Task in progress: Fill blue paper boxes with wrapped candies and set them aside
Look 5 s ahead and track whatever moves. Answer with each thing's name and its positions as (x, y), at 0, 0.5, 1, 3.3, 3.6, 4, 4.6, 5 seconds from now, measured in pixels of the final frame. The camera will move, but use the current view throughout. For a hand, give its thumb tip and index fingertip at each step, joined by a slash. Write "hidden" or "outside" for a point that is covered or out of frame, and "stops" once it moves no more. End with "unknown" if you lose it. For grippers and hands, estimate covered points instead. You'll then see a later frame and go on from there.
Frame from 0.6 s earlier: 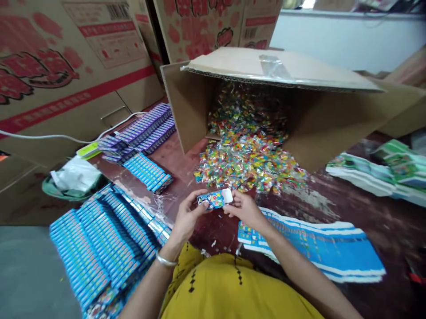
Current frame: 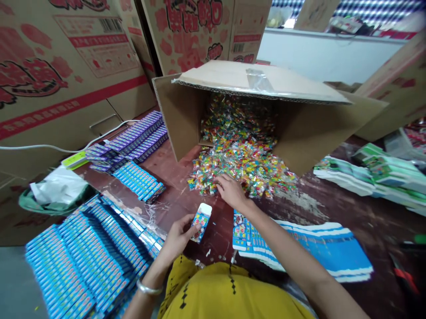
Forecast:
blue paper candy box: (200, 223) (194, 218) (213, 212) (224, 213) (222, 215) (222, 218) (209, 211) (154, 192)
colorful candy in clear wrapper: hidden (200, 176) (214, 186) hidden hidden hidden hidden hidden
left hand: (201, 225)/(204, 219) (196, 219)/(197, 212) (213, 214)/(214, 210) unknown
right hand: (219, 185)/(214, 182) (202, 176)/(198, 175) (216, 182)/(216, 182) (220, 200)/(222, 196) (221, 201)/(222, 198) (225, 201)/(227, 207) (212, 228)/(211, 194) (235, 210)/(235, 189)

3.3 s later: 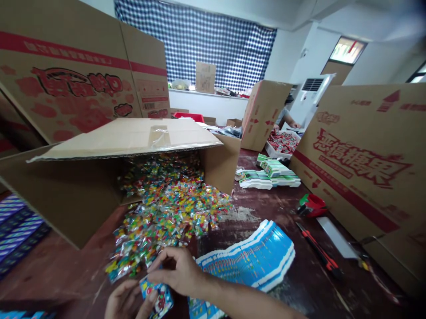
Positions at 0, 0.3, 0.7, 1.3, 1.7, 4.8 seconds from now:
blue paper candy box: (157, 296) (158, 299) (161, 303) (140, 307) outside hidden
right hand: (146, 282)/(153, 271) (150, 281)/(156, 272) (159, 275)/(166, 280) outside/(138, 277) (180, 273)/(174, 246) (162, 283)/(168, 270)

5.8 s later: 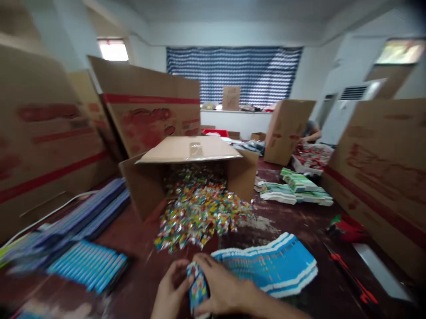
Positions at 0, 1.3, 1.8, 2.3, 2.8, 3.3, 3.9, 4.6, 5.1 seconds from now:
blue paper candy box: (198, 288) hidden hidden (185, 249) (188, 248) (188, 253) (185, 257) (171, 261) (120, 267)
colorful candy in clear wrapper: hidden (167, 225) (187, 236) (197, 236) hidden hidden hidden hidden hidden
right hand: (197, 312)/(191, 264) (164, 233)/(168, 228) (188, 230)/(188, 232) (192, 234)/(190, 239) (191, 239)/(188, 244) (195, 245)/(197, 244) (190, 246)/(195, 247) (186, 284)/(181, 246) (205, 252)/(201, 238)

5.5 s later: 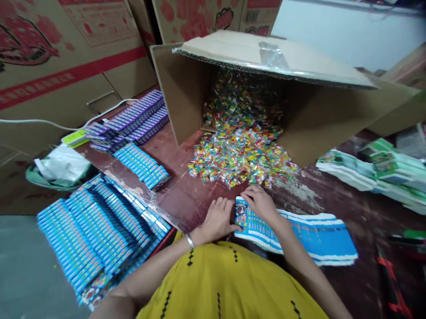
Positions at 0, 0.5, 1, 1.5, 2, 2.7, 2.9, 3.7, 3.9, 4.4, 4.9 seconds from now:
blue paper candy box: (242, 216) (240, 201) (227, 205) (224, 193) (227, 205) (225, 207) (224, 208) (212, 191) (213, 192) (211, 192) (216, 191)
left hand: (242, 232)/(234, 206) (244, 216)/(235, 191) (231, 206)/(236, 201) (225, 193)/(217, 180) (228, 203)/(225, 194) (227, 204)/(222, 190) (226, 205)/(225, 190) (211, 198)/(209, 191) (214, 198)/(212, 193) (211, 192)/(210, 193) (215, 193)/(215, 189)
right hand: (244, 195)/(242, 196) (244, 188)/(246, 194) (233, 207)/(234, 205) (233, 190)/(233, 185) (231, 192)/(233, 197) (229, 191)/(233, 194) (228, 192)/(232, 197) (234, 165)/(232, 165) (234, 164)/(233, 160) (230, 160)/(231, 162) (239, 163)/(237, 165)

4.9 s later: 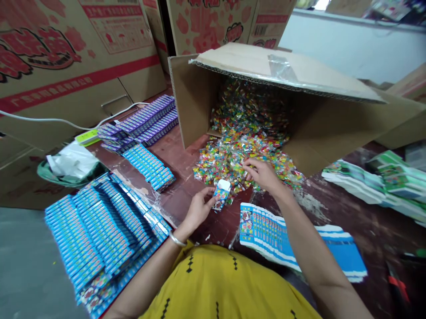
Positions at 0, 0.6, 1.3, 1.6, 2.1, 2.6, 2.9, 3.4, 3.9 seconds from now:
blue paper candy box: (221, 195) (227, 196) (229, 203) (230, 201) (226, 201) (224, 206) (222, 202) (179, 188) (174, 179)
colorful candy in clear wrapper: (244, 171) (234, 180) hidden hidden hidden hidden hidden hidden hidden
left hand: (221, 197)/(220, 193) (226, 199)/(224, 189) (230, 202)/(226, 190) (228, 198)/(220, 187) (227, 198)/(217, 185) (227, 202)/(221, 189) (222, 196)/(216, 187) (186, 189)/(186, 186) (212, 200)/(206, 188)
right hand: (245, 169)/(243, 171) (237, 180)/(230, 177) (232, 191)/(233, 196) (234, 189)/(234, 186) (224, 190)/(226, 188) (224, 188)/(227, 192) (218, 217)/(222, 184) (218, 209)/(219, 185) (256, 195)/(250, 192)

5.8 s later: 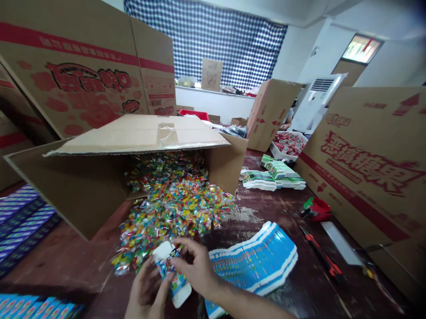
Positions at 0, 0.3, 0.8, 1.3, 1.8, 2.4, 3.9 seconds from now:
blue paper candy box: (172, 274) (178, 282) (178, 290) (177, 290) (170, 289) (139, 305) (164, 309)
left hand: (171, 273)/(155, 259) (175, 280)/(170, 264) (173, 278)/(160, 266) (175, 284)/(167, 267) (168, 283)/(161, 269) (137, 306)/(128, 288) (166, 308)/(169, 300)
right hand: (171, 263)/(171, 250) (175, 265)/(174, 260) (170, 267)/(171, 263) (166, 266)/(177, 262) outside/(163, 266) outside/(153, 279) (169, 282)/(164, 287)

